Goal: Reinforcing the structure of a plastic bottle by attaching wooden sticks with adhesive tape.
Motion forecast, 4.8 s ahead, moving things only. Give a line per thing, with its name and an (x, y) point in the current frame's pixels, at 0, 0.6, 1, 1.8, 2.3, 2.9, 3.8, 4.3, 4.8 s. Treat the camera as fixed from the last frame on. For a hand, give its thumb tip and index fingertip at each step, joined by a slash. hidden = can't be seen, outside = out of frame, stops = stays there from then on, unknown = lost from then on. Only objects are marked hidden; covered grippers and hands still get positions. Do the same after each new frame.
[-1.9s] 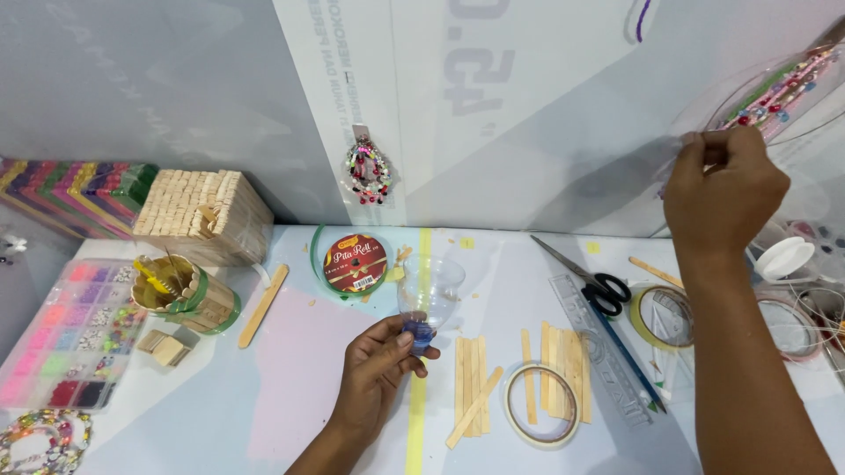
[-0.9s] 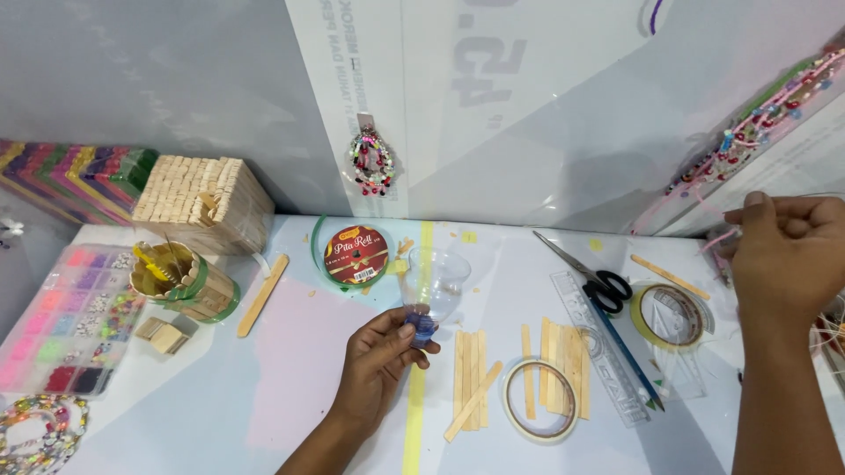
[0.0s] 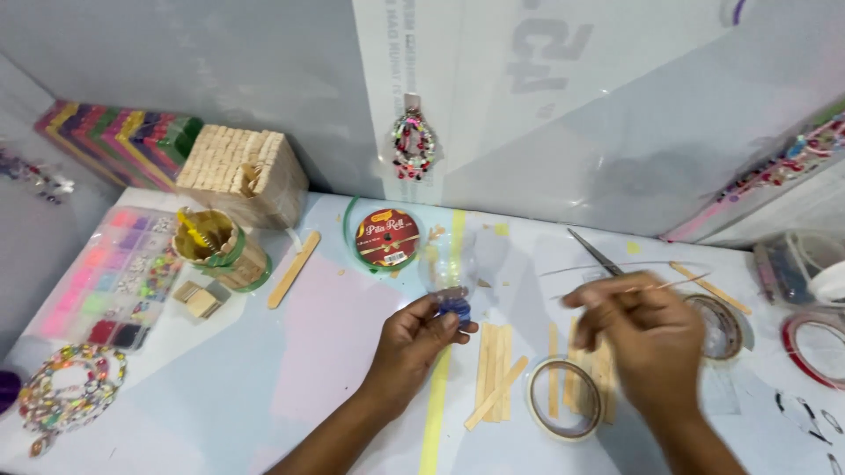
cut clear plastic bottle top with blue neck: (453, 274) (459, 277) (468, 280) (469, 282) (438, 266) (432, 263) (439, 278) (420, 290) (415, 266)
thin copper wire loop: (627, 280) (547, 331) (515, 339) (502, 345) (503, 319) (479, 344) (485, 335) (484, 313) (506, 298)
left hand: (455, 318)/(463, 297) (463, 328)/(467, 297) (458, 323)/(468, 297) (460, 325)/(469, 296) (432, 308)/(437, 275) (430, 309)/(431, 272) (436, 318)/(450, 284) (432, 320)/(438, 279) (417, 300)/(435, 267)
right hand: (583, 294)/(578, 300) (488, 325)/(488, 322) (485, 326)/(485, 317) (479, 327)/(482, 317) (466, 343)/(454, 337) (501, 333)/(495, 317) (507, 325)/(498, 320) (507, 331)/(515, 327) (556, 297)/(548, 296)

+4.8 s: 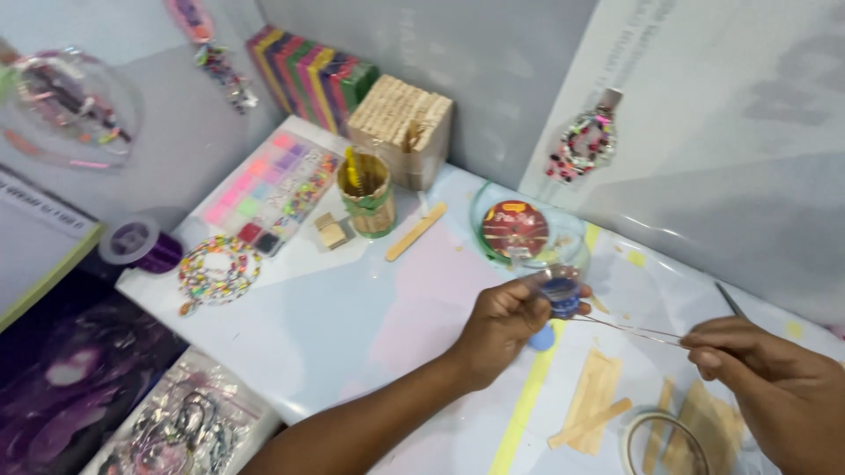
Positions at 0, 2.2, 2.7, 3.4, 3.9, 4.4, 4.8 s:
cut clear plastic bottle top with blue neck: (554, 268) (579, 275) (577, 282) (584, 351) (588, 372) (583, 387) (583, 375)
thin copper wire loop: (634, 331) outside stops
left hand: (550, 302)/(572, 275) (568, 324)/(565, 290) (555, 325)/(573, 304) (542, 306)/(551, 338) (549, 316)/(534, 359) (552, 321)/(546, 365) (549, 314)/(548, 338)

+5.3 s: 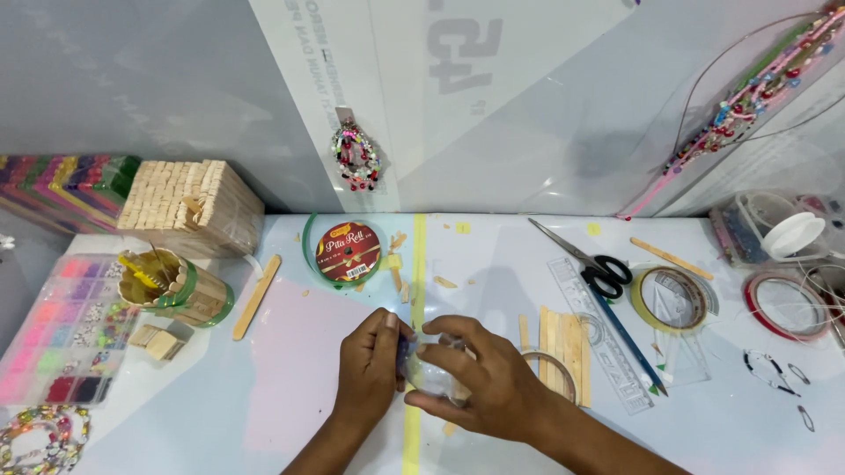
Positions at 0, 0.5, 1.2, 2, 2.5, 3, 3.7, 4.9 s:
cut clear plastic bottle top with blue neck: (436, 365) (428, 373) (434, 348) (408, 340) (397, 352) (398, 350) (396, 352) (418, 313)
left hand: (390, 318)/(407, 346) (385, 324)/(399, 350) (406, 342)/(405, 333) (381, 325)/(405, 307) (376, 330)/(404, 308) (378, 331)/(405, 308) (376, 333)/(404, 306) (399, 323)/(394, 293)
right hand: (406, 400)/(424, 349) (405, 408)/(420, 355) (433, 357)/(436, 327) (599, 292)/(595, 262) (761, 308)/(741, 293) (741, 306)/(732, 307) (745, 309)/(734, 306) (748, 305)/(738, 297)

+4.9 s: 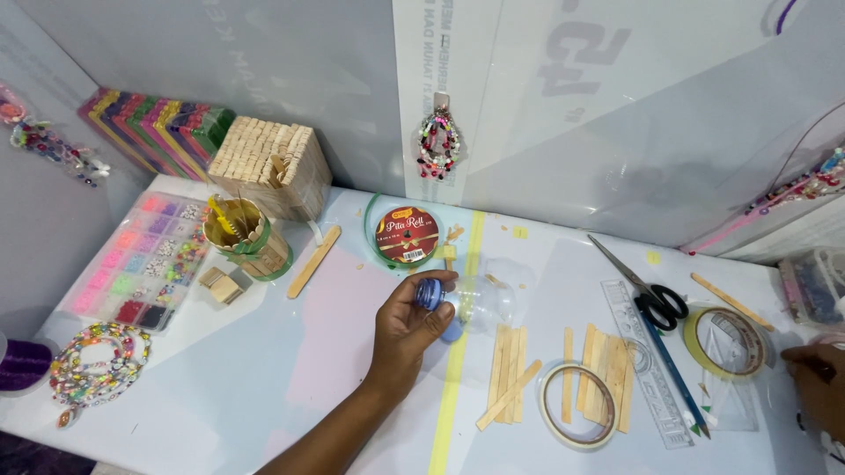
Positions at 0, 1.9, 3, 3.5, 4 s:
cut clear plastic bottle top with blue neck: (470, 302) (481, 295) (485, 269) (466, 280) (466, 276)
left hand: (451, 308)/(448, 279) (463, 319)/(446, 300) (456, 311)/(443, 278) (463, 322)/(453, 275) (460, 315)/(452, 271)

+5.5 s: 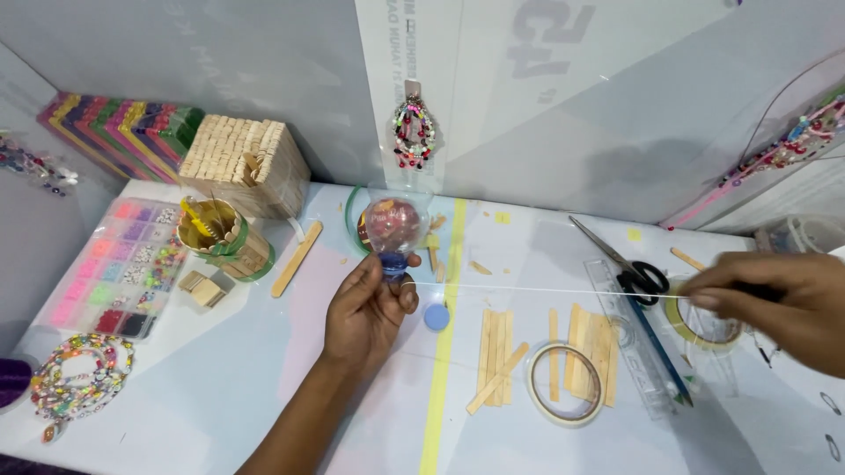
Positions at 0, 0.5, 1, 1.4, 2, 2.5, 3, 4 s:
cut clear plastic bottle top with blue neck: (393, 235) (417, 241) (475, 264) (473, 268) (465, 260) (476, 268) (475, 271) (483, 275)
thin white string: (548, 290) (601, 339) (586, 357) (482, 334) (489, 321) (471, 323) (465, 322) (464, 310)
left hand: (378, 263)/(397, 265) (391, 266)/(413, 267) (441, 293)/(464, 268) (445, 299)/(468, 273) (433, 291)/(454, 269) (444, 301)/(464, 275) (446, 302)/(466, 271) (460, 313)/(467, 279)

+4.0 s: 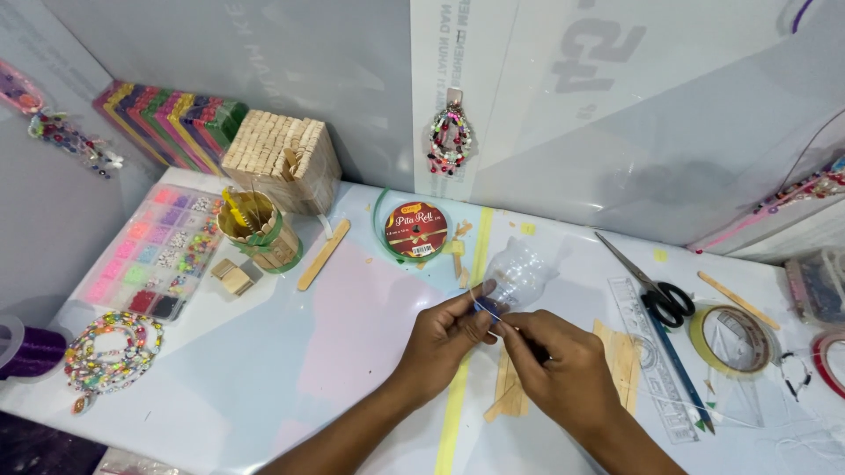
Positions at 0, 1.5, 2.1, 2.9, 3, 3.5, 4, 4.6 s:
cut clear plastic bottle top with blue neck: (511, 281) (500, 278) (500, 279) (541, 382) (542, 386) (535, 389) (532, 391) (527, 392)
thin white string: (491, 314) (476, 320) (485, 315) (513, 340) (512, 341) (509, 340) stops
left hand: (487, 317)/(493, 285) (458, 287)/(461, 296) (455, 287)/(457, 295) (505, 344)/(506, 345) stops
right hand: (502, 331)/(500, 322) (484, 339)/(483, 323) (512, 324)/(501, 319) (519, 328)/(518, 340) (518, 331)/(515, 340) (511, 333)/(509, 341) (508, 336)/(508, 338) (502, 338)/(502, 337)

